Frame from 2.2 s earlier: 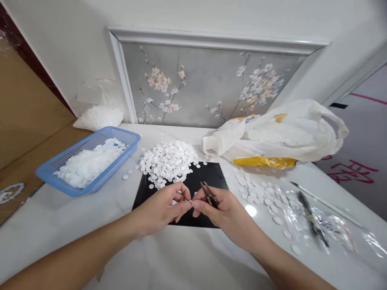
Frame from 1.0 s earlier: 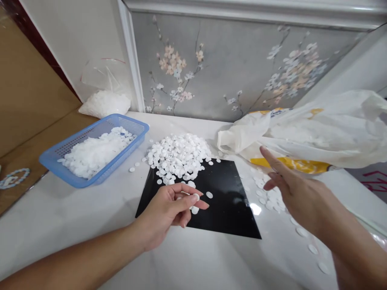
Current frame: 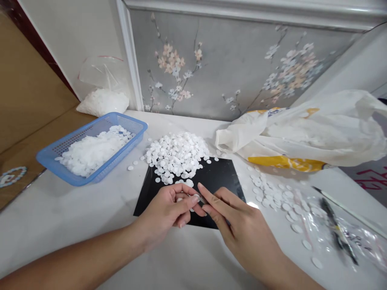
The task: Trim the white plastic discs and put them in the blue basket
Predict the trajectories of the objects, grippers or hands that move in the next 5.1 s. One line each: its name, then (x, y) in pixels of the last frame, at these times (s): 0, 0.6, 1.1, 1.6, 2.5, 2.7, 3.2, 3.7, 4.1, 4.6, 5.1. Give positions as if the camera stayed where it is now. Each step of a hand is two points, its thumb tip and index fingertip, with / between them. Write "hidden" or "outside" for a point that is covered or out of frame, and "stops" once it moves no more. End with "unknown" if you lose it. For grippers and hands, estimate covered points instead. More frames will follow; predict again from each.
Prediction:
metal thread snips: (203, 201) (202, 202) (202, 203) (202, 203) (203, 205) (205, 203) (203, 207) (204, 208) (212, 198) (219, 190) (217, 200)
white plastic disc: (197, 197) (197, 199) (196, 200) (197, 201) (198, 204) (198, 204) (198, 206) (198, 207) (197, 204) hidden hidden
white plastic disc: hidden hidden hidden hidden hidden hidden hidden hidden hidden (207, 191) (201, 209)
left hand: (201, 194)/(201, 203) (203, 195)/(199, 205) (202, 196)/(200, 204) (202, 198)/(199, 204) (202, 202)/(200, 208) (201, 202)/(199, 207) (202, 206)/(200, 210) (203, 206)/(200, 211) (200, 202)/(201, 206) (193, 183)/(189, 206) (206, 208)/(203, 211)
right hand: (212, 205)/(198, 185) (210, 206)/(197, 185) (210, 206)/(197, 187) (210, 207)/(196, 189) (212, 208)/(197, 192) (214, 206)/(200, 193) (212, 210)/(196, 195) (212, 211)/(196, 197) (215, 217)/(218, 221) (211, 191)/(212, 195) (203, 202)/(209, 214)

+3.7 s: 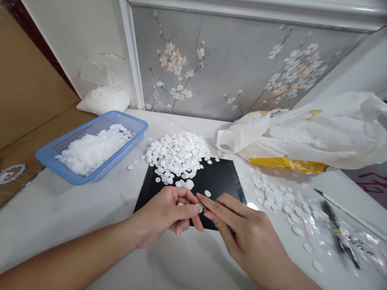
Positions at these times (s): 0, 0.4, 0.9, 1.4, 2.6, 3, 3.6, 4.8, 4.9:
metal thread snips: (205, 209) (213, 200) (219, 191) (217, 201) (205, 201) (205, 203) (203, 205) (248, 189) (248, 189)
white plastic disc: hidden hidden (207, 191) (201, 210) (198, 199) (198, 202) (198, 204) hidden hidden
handful of white plastic discs: hidden hidden (177, 204) (181, 204) (179, 198) (179, 198) (178, 199) (163, 187) (164, 187)
left hand: (204, 207)/(200, 212) (201, 203)/(201, 207) (194, 183)/(189, 207) (206, 209)/(203, 212) (202, 197)/(202, 203) (202, 201)/(200, 204) (202, 203)/(201, 206) (176, 164)/(169, 184) (178, 164)/(174, 185)
right hand: (213, 212)/(197, 197) (216, 219)/(219, 223) (211, 192)/(213, 196) (203, 203)/(209, 216) (213, 205)/(199, 189) (214, 207)/(199, 192) (211, 209)/(197, 194) (209, 192)/(207, 194) (208, 191)/(207, 196)

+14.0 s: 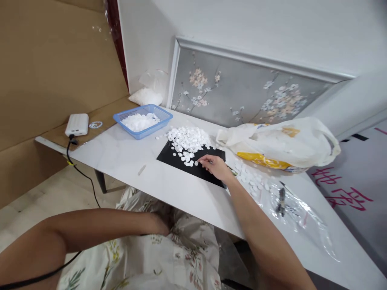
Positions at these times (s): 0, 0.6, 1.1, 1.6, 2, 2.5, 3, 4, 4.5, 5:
left hand: (174, 231)/(176, 227) (197, 139)/(192, 147) (186, 133)/(186, 147) (181, 144)/(177, 147) (174, 152)/(174, 150) (178, 152)/(177, 149) (182, 139)/(177, 139) (188, 151)/(185, 154) (189, 148)/(184, 150) (190, 143)/(186, 152)
right hand: (201, 161)/(198, 163) (197, 160)/(195, 160) (202, 151)/(204, 157) (203, 152)/(203, 157) (200, 157)/(198, 158) (197, 159)/(197, 161) (196, 152)/(196, 155) (198, 156)/(195, 157) (196, 151)/(199, 155) (198, 148)/(195, 153)

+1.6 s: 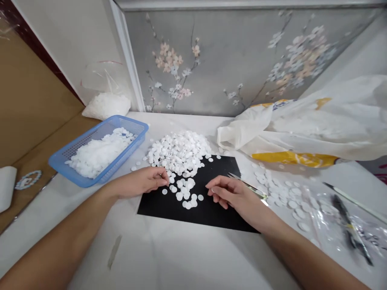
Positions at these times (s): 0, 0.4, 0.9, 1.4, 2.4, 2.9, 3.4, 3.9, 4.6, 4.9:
handful of white plastic discs: hidden hidden hidden (157, 183) (171, 186) (171, 190) (170, 193) (169, 188) hidden hidden
handful of white plastic discs: hidden hidden (217, 194) hidden hidden hidden (215, 196) (211, 192) (208, 191) (206, 193)
left hand: (171, 182)/(167, 186) (164, 192)/(164, 189) (170, 191)/(168, 185) (170, 176)/(162, 178) (184, 188)/(182, 193) (185, 186)/(178, 190) (184, 176)/(182, 191) (186, 192)/(182, 193) (174, 196)/(180, 204) (176, 188)/(177, 193)
right hand: (210, 187)/(210, 190) (207, 192)/(204, 194) (203, 196)/(204, 201) (198, 187)/(199, 192) (202, 188)/(198, 191) (199, 189)/(205, 191) (200, 183)/(197, 186) (198, 192)/(195, 194) (196, 192)/(196, 195) (198, 193)/(192, 196)

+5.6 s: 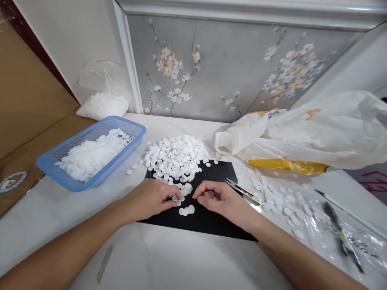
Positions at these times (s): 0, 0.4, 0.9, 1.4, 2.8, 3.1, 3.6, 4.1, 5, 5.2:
handful of white plastic discs: hidden hidden hidden hidden (161, 196) (163, 196) (166, 195) (169, 195) (159, 191) (159, 193)
handful of white plastic discs: (210, 194) (207, 202) hidden hidden hidden hidden hidden hidden (218, 199) hidden
left hand: (176, 203)/(180, 204) (175, 204)/(173, 201) (179, 188)/(171, 193) (183, 213)/(181, 211) (172, 192)/(171, 189) (180, 195)/(179, 198) (180, 200)/(180, 202) (177, 201)/(175, 202) (170, 184)/(165, 189) (173, 173)/(159, 189)
right hand: (198, 200)/(196, 200) (193, 204)/(193, 209) (195, 194)/(193, 197) (193, 208)/(189, 211) (204, 191)/(205, 193) (192, 205)/(190, 204) (196, 204)/(195, 207) (195, 210)/(194, 208) (209, 189)/(217, 196) (201, 183)/(208, 194)

